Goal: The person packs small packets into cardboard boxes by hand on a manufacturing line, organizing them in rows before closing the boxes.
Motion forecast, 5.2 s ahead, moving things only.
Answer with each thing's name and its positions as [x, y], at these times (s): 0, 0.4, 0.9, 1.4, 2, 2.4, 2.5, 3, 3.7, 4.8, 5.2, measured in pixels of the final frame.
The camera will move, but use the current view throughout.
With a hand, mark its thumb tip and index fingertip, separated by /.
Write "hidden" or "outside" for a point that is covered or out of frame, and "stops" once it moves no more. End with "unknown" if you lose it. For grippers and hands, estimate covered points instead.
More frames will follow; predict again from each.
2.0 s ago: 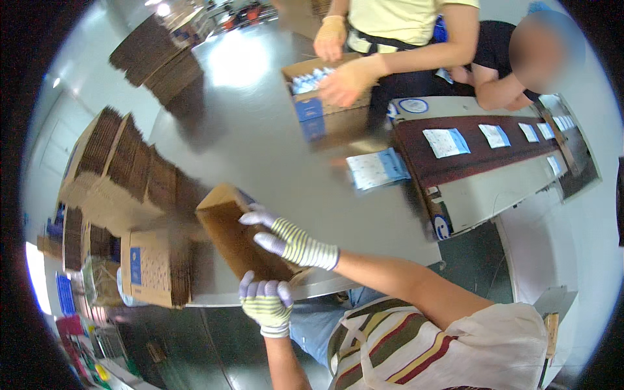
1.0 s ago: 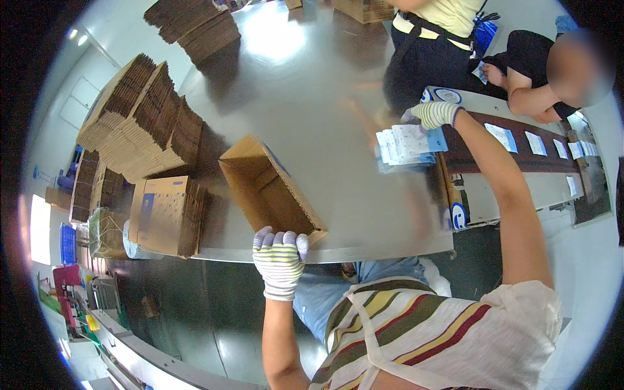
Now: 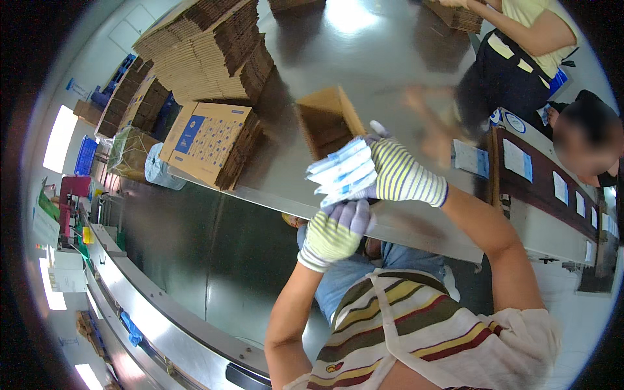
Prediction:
brown cardboard box with blue label: [331, 132] [364, 152] [441, 117] [450, 139] [442, 120] [402, 121] [388, 123] [350, 159] [362, 135] [430, 131] [424, 127]
bunch of white and blue packets: [343, 172] [355, 183] [351, 197] [372, 192] [377, 190] [374, 190] [377, 189] [375, 187] [381, 198] stops
bunch of white and blue packets: [471, 159] [471, 159] [471, 159] [471, 159] [471, 159] [469, 160] [448, 189] [345, 117] [343, 174] [380, 181] [384, 178]
left hand: [368, 212]/[361, 202] [347, 152]/[345, 150] [361, 187]/[353, 182] [373, 191]/[353, 185] [372, 191]/[355, 185] [377, 188]/[358, 183] [379, 188]/[360, 182] [379, 180]/[366, 171] [351, 151]/[347, 150] [367, 166]/[356, 153] [375, 164]/[360, 155]
right hand: [355, 184]/[347, 157] [372, 205]/[365, 154] [370, 204]/[369, 184] [459, 158]/[463, 142] [493, 142]/[485, 129] [465, 161]/[459, 144] [445, 199]/[440, 167] [353, 138]/[340, 114] [366, 210]/[365, 188] [534, 172]/[529, 155] [481, 159]/[476, 141]

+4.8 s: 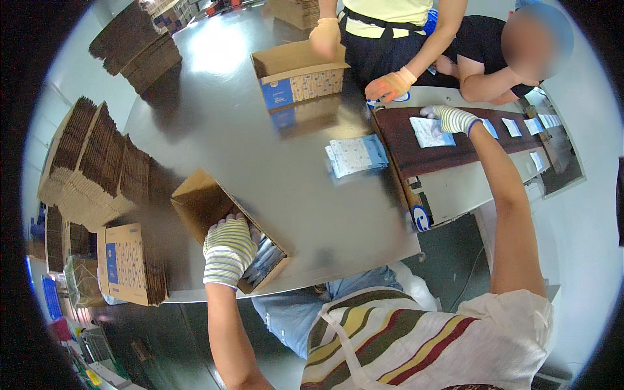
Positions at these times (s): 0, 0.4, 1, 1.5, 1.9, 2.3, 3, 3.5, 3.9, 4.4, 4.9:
brown cardboard box with blue label: [229, 229] [230, 223] [238, 215] [246, 230] [231, 227] [223, 229] [216, 198] [205, 11] stops
brown cardboard box with blue label: [123, 263] [123, 263] [123, 263] [123, 263] [123, 263] [123, 263] [123, 263] [123, 263] [120, 265] [125, 271] [176, 266]
bunch of white and blue packets: [261, 270] [261, 270] [261, 270] [261, 270] [261, 270] [247, 254] [226, 230] hidden hidden hidden hidden
bunch of white and blue packets: [259, 252] [260, 248] [259, 248] hidden hidden hidden [216, 207] hidden hidden hidden hidden
bunch of white and blue packets: [356, 156] [360, 157] [272, 162] [200, 207] [211, 211] [215, 208] [213, 184] hidden hidden hidden hidden
left hand: [252, 232]/[239, 224] [258, 227]/[243, 223] [259, 225]/[247, 226] [258, 231]/[252, 226] [259, 236]/[249, 227] [249, 240]/[243, 231] [202, 268]/[197, 252] [208, 271]/[197, 256] [149, 242]/[130, 218] [149, 246]/[141, 234] [133, 344]/[127, 333]
right hand: [435, 130]/[422, 117] [371, 151]/[360, 135] [283, 183]/[264, 149] [215, 215]/[203, 188] [232, 255]/[219, 224] [272, 296]/[260, 272] [230, 237]/[235, 232] [265, 255]/[252, 223] [273, 262]/[264, 236] [272, 263]/[264, 238] [241, 180]/[235, 156]

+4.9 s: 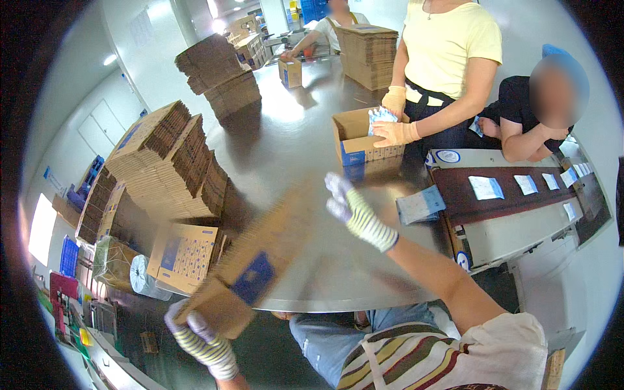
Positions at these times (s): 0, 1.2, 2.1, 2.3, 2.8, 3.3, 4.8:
brown cardboard box with blue label: [255, 263] [334, 253] [313, 256] [310, 258] [311, 239] [301, 233] [297, 236]
left hand: [191, 311]/[186, 302] [297, 264]/[284, 279] [312, 291]/[302, 279] [310, 316]/[307, 304] [304, 305]/[296, 291] [313, 285]/[308, 285] [319, 280]/[311, 281]
right hand: [329, 208]/[323, 190] [326, 260]/[336, 246] [304, 275]/[303, 247] [307, 284]/[293, 267] [306, 258]/[314, 246] [299, 285]/[296, 259] [303, 286]/[295, 259]

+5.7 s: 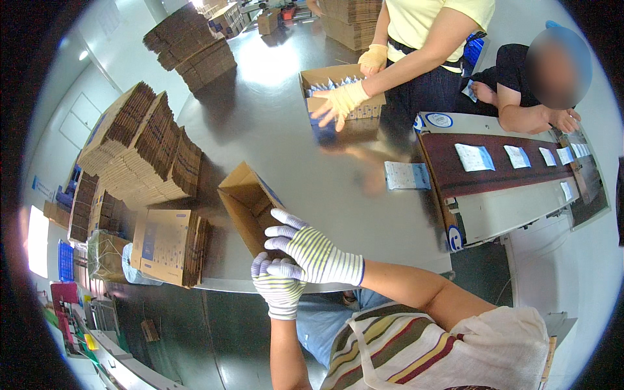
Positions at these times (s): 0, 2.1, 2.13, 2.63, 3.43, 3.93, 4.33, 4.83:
brown cardboard box with blue label: [257, 216] [265, 226] [266, 225] [259, 224] [264, 228] [260, 227] [270, 223] [270, 224]
bunch of white and blue packets: [407, 175] [401, 176] [401, 178] [349, 214] [281, 244] [285, 268] [289, 267] [294, 265]
left hand: [299, 260]/[289, 261] [301, 262]/[284, 271] [301, 262]/[284, 270] [308, 262]/[291, 269] [265, 216]/[263, 217] [294, 248]/[288, 241] [297, 253]/[288, 245] [296, 253]/[288, 246]
right hand: [275, 266]/[272, 241] [411, 172]/[403, 155] [411, 175]/[404, 158] [361, 231]/[346, 202] [296, 260]/[271, 217] [304, 268]/[296, 250] [348, 242]/[345, 213] [491, 150]/[481, 136]

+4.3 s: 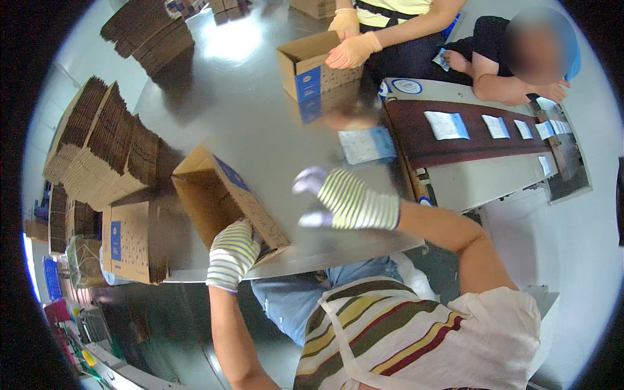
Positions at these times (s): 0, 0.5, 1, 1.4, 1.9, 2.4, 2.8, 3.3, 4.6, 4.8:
brown cardboard box with blue label: [226, 207] [227, 207] [225, 208] [225, 208] [221, 212] [246, 214] [221, 209] [219, 210] [221, 214] [215, 215]
bunch of white and blue packets: [250, 251] [255, 249] [260, 246] [264, 243] [269, 238] [256, 248] stops
bunch of white and blue packets: [367, 145] [367, 145] [362, 145] [349, 198] [209, 186] [219, 209] [238, 230] hidden [258, 232] [256, 233]
bunch of white and blue packets: hidden hidden hidden hidden [363, 146] [363, 146] [363, 146] [363, 146] [343, 212] [324, 212]
left hand: [257, 237]/[247, 228] [256, 236]/[247, 229] [256, 234]/[248, 228] [259, 232]/[250, 227] [261, 227]/[253, 225] [196, 172]/[196, 168] [240, 205]/[237, 200] [246, 225]/[235, 215] [252, 219]/[239, 207] [253, 219]/[239, 209]
right hand: [308, 222]/[302, 190] [465, 119]/[454, 104] [373, 140]/[367, 128] [362, 207]/[340, 187] [229, 211]/[212, 170] [242, 217]/[230, 182] [264, 288]/[244, 258] [271, 272]/[261, 262] [350, 206]/[336, 191] [330, 220]/[318, 219]

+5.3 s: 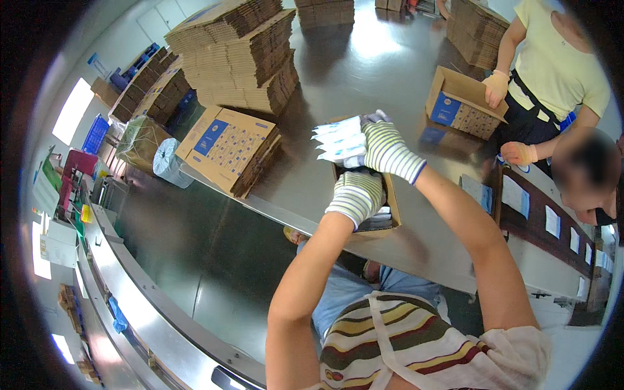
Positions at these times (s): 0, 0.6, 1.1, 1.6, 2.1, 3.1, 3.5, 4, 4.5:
brown cardboard box with blue label: [363, 185] [372, 170] [375, 165] [384, 64] outside stops
brown cardboard box with blue label: [226, 148] [226, 148] [226, 148] [226, 148] [221, 147] [346, 201] [349, 192] [358, 188] [358, 189]
bunch of white and blue packets: [376, 203] [380, 194] [367, 191] hidden hidden hidden hidden hidden hidden
bunch of white and blue packets: [341, 141] [362, 161] [369, 164] hidden hidden hidden hidden hidden hidden
left hand: [382, 192]/[371, 182] [375, 188]/[375, 181] [349, 166]/[349, 161] [287, 179]/[288, 167] [272, 150]/[271, 122] [259, 182]/[240, 175] [304, 206]/[287, 178] [358, 214]/[317, 203] [369, 185]/[355, 175]
right hand: [360, 157]/[357, 118] [366, 256]/[359, 234] [366, 249]/[349, 234] [368, 80]/[369, 56] [366, 212]/[370, 186] [420, 173]/[409, 164] [401, 183]/[401, 156] [391, 204]/[398, 198] [373, 173]/[372, 167]

